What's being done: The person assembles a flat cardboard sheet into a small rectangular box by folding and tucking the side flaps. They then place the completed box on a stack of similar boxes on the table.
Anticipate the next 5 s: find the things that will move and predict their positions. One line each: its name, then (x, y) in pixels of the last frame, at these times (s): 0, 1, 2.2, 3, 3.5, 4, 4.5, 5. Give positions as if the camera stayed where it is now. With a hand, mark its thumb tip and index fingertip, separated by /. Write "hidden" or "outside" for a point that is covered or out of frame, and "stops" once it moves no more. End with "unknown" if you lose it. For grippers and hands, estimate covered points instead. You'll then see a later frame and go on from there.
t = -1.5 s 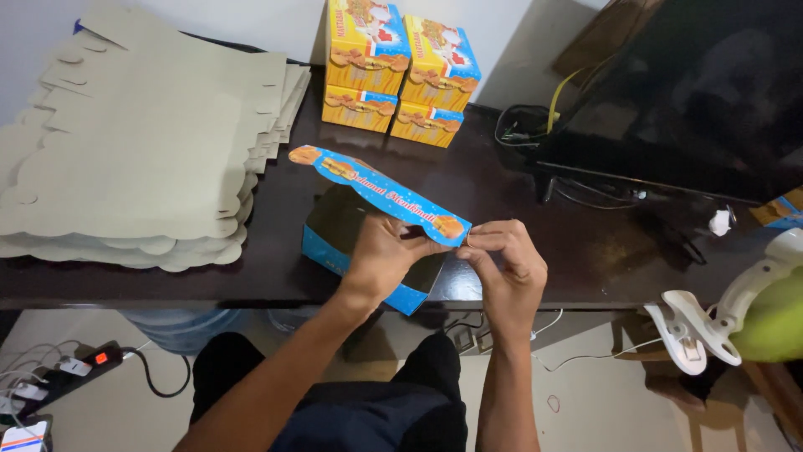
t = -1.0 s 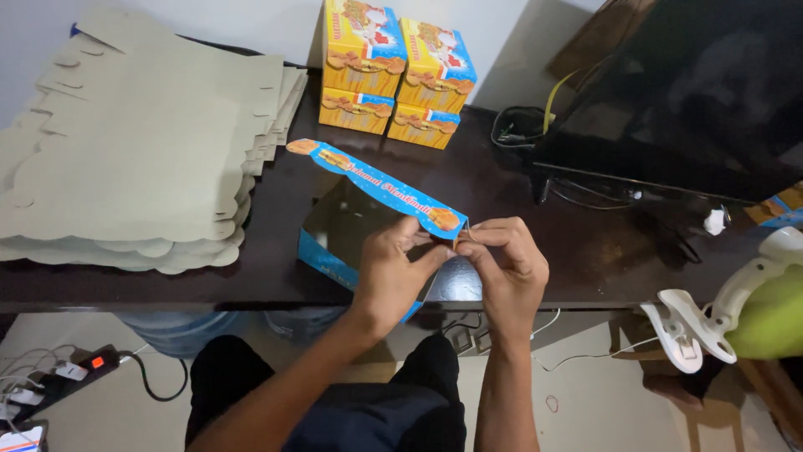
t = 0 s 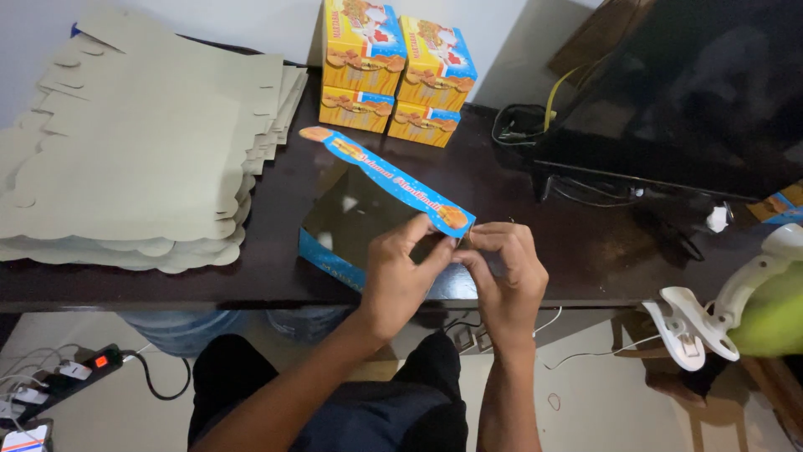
yellow and blue cardboard martabak box: (374, 220) (382, 217) (442, 225) (427, 199) (408, 179) (406, 193) stops
left hand: (453, 238)/(452, 232) (452, 234)/(446, 229) (396, 261)/(454, 241) (431, 299)/(434, 294) (374, 269)/(392, 262) (367, 267)/(381, 268) (367, 270)/(378, 265) (376, 267)/(388, 259)
right hand: (451, 249)/(471, 242) (469, 233)/(474, 232) (427, 132)/(430, 125) (418, 139)/(426, 85) (397, 263)/(403, 261) (411, 275)/(402, 275) (423, 268)/(414, 272) (430, 275)/(418, 277)

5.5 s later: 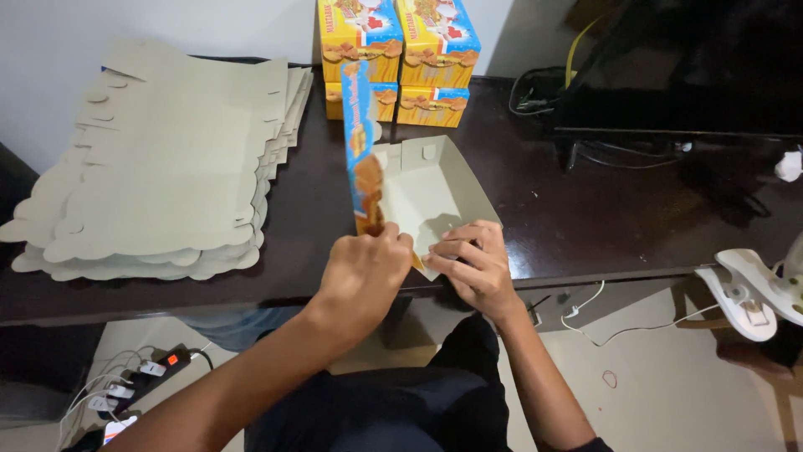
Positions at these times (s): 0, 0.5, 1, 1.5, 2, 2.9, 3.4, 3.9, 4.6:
yellow and blue cardboard martabak box: (412, 186) (400, 188) (419, 168) (420, 152) (413, 148) (400, 149) (398, 148) (391, 151) (384, 160)
left hand: (383, 263)/(393, 260) (383, 252)/(384, 257) (420, 219)/(414, 238) (465, 193)/(461, 211) (455, 214)/(465, 220) (457, 205)/(464, 214) (460, 217)/(462, 225) (446, 217)/(452, 224) (410, 234)/(413, 250)
right hand: (434, 257)/(425, 262) (437, 261)/(425, 265) (419, 265)/(425, 268) (426, 248)/(435, 254) (430, 243)/(437, 255) (428, 245)/(430, 255) (425, 244)/(429, 256) (430, 240)/(428, 250) (456, 239)/(479, 231)

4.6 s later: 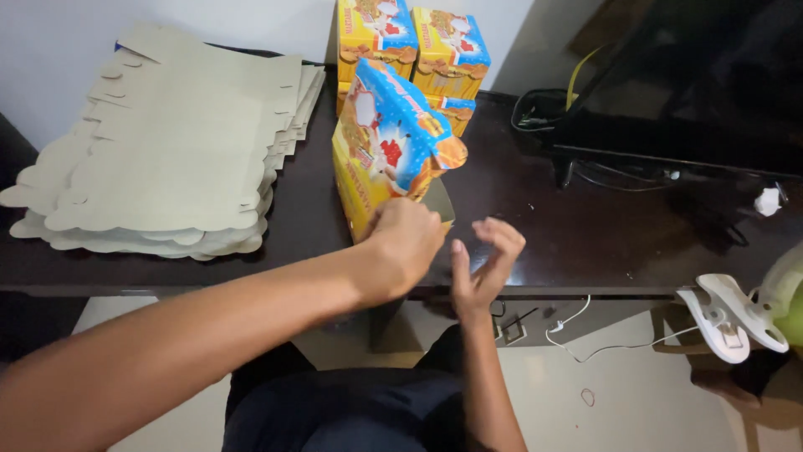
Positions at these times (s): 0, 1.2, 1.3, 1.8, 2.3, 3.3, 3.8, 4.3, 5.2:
yellow and blue cardboard martabak box: (391, 161) (401, 174) (400, 172) (397, 178) (396, 172) (398, 182) (374, 213) (367, 216) (363, 217)
left hand: (412, 235)/(412, 251) (382, 226)/(385, 237) (382, 225)/(386, 235) (370, 227)/(374, 239) (389, 232)/(397, 232) (488, 181)/(482, 175) (476, 159)/(463, 172) (476, 149)/(462, 141) (437, 166)/(451, 188)
right hand: (456, 243)/(479, 236) (421, 257)/(433, 237) (423, 257)/(433, 235) (421, 257)/(425, 239) (425, 251)/(430, 229) (455, 191)/(464, 187) (465, 192)/(478, 196) (472, 199)/(475, 199) (466, 189)/(470, 193)

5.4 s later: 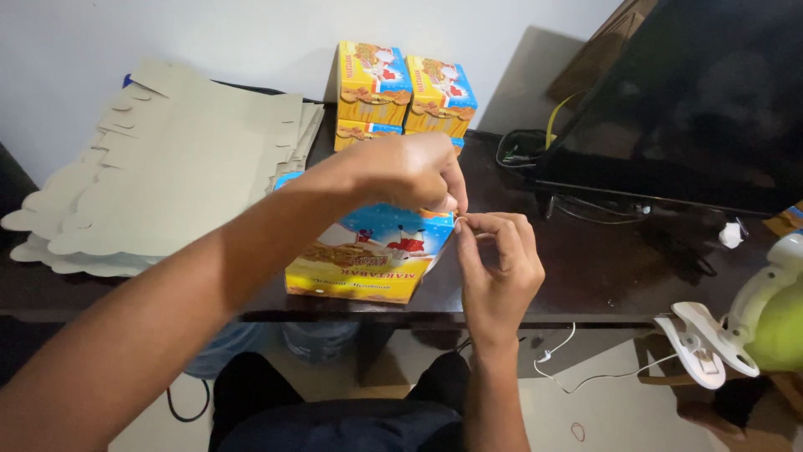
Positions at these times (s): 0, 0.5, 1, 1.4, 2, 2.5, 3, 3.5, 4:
yellow and blue cardboard martabak box: (369, 244) (366, 245) (368, 237) (365, 234) (353, 230) (347, 239) (379, 246) (410, 242) (421, 244)
left hand: (446, 204)/(459, 217) (453, 209)/(468, 217) (460, 234)/(464, 226) (447, 217)/(449, 210) (450, 229)/(450, 204) (423, 219)/(468, 159) (335, 303)/(294, 270) (337, 253)/(329, 211) (419, 293)/(343, 235)
right hand: (462, 218)/(466, 222) (453, 223)/(459, 227) (446, 230)/(481, 216) (436, 237)/(467, 199) (425, 231)/(452, 204) (426, 240)/(457, 224) (459, 239)/(479, 235) (370, 309)/(376, 268) (486, 208)/(485, 204)

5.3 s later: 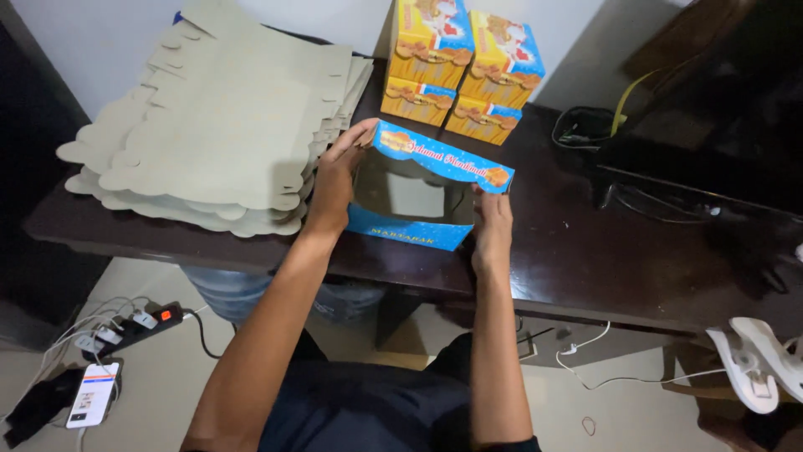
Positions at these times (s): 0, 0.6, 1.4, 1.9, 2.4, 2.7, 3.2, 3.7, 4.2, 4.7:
left hand: (366, 146)/(379, 113) (353, 160)/(373, 125) (345, 215)/(336, 169) (383, 213)/(380, 143) (390, 206)/(386, 167) (396, 214)/(398, 179) (378, 221)/(394, 193) (391, 208)/(386, 195) (380, 226)/(390, 196) (388, 254)/(395, 200)
right hand: (488, 185)/(482, 183) (479, 192)/(488, 172) (506, 216)/(547, 187) (448, 226)/(505, 175) (447, 222)/(497, 178) (449, 224)/(494, 183) (434, 234)/(471, 188) (443, 235)/(469, 192) (438, 243)/(470, 193) (449, 247)/(476, 198)

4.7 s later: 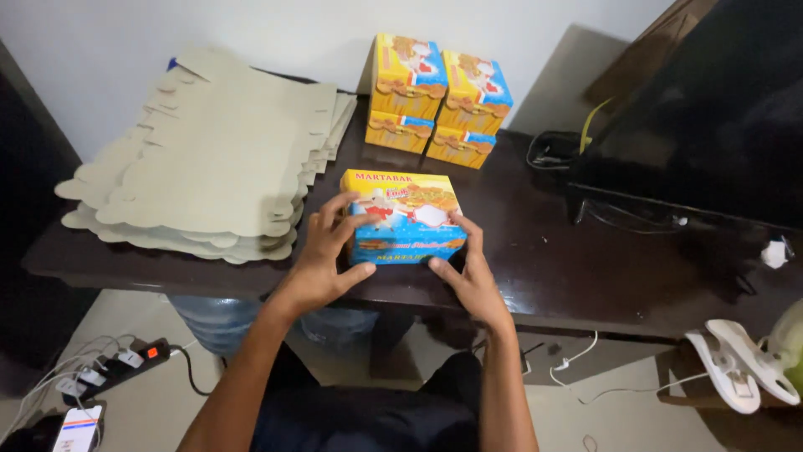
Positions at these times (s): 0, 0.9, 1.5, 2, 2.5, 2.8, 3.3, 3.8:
yellow and blue cardboard martabak box: (401, 216) (421, 224) (417, 224) (434, 243) (423, 235) (431, 241) (504, 49) (482, 47)
left hand: (374, 271)/(377, 219) (386, 276)/(375, 198) (380, 275)/(384, 224) (373, 260)/(383, 217) (389, 285)/(391, 238) (381, 292)/(390, 239) (374, 267)/(385, 250) (372, 264)/(383, 260)
right hand: (431, 262)/(453, 214) (427, 269)/(449, 228) (400, 287)/(452, 227) (411, 304)/(473, 256) (409, 312)/(434, 256) (430, 310)/(447, 266) (507, 103)/(526, 46) (501, 96)/(516, 33)

